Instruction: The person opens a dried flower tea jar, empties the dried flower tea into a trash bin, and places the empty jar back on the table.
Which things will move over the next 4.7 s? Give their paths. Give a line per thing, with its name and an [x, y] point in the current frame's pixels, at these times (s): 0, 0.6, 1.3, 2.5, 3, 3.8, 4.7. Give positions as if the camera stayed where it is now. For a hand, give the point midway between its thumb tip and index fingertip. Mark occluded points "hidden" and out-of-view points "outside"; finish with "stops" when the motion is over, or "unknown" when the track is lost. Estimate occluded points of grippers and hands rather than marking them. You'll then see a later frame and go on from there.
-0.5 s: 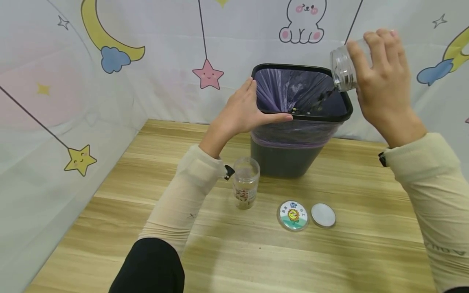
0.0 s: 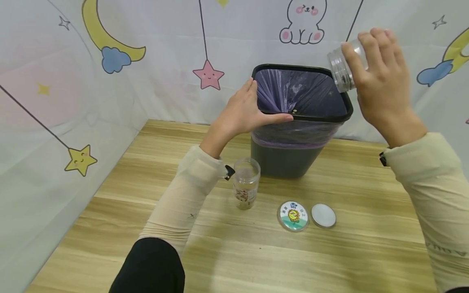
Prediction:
wide clear plastic jar: [350, 64] [343, 68] [342, 71] [367, 76] [382, 79] [389, 108] [373, 148]
right hand: [348, 55] [342, 58] [340, 63] [363, 78] [371, 83] [377, 106] [361, 148]

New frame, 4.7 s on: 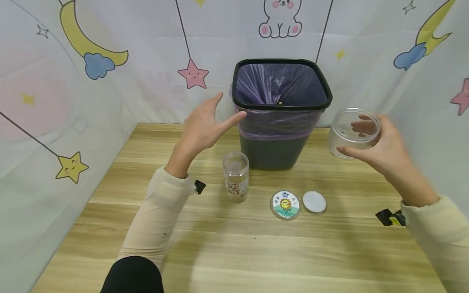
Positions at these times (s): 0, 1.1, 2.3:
wide clear plastic jar: [353, 133] [299, 166] [266, 179]
left hand: [228, 104] [224, 121] [210, 140]
right hand: [342, 134] [290, 165] [260, 178]

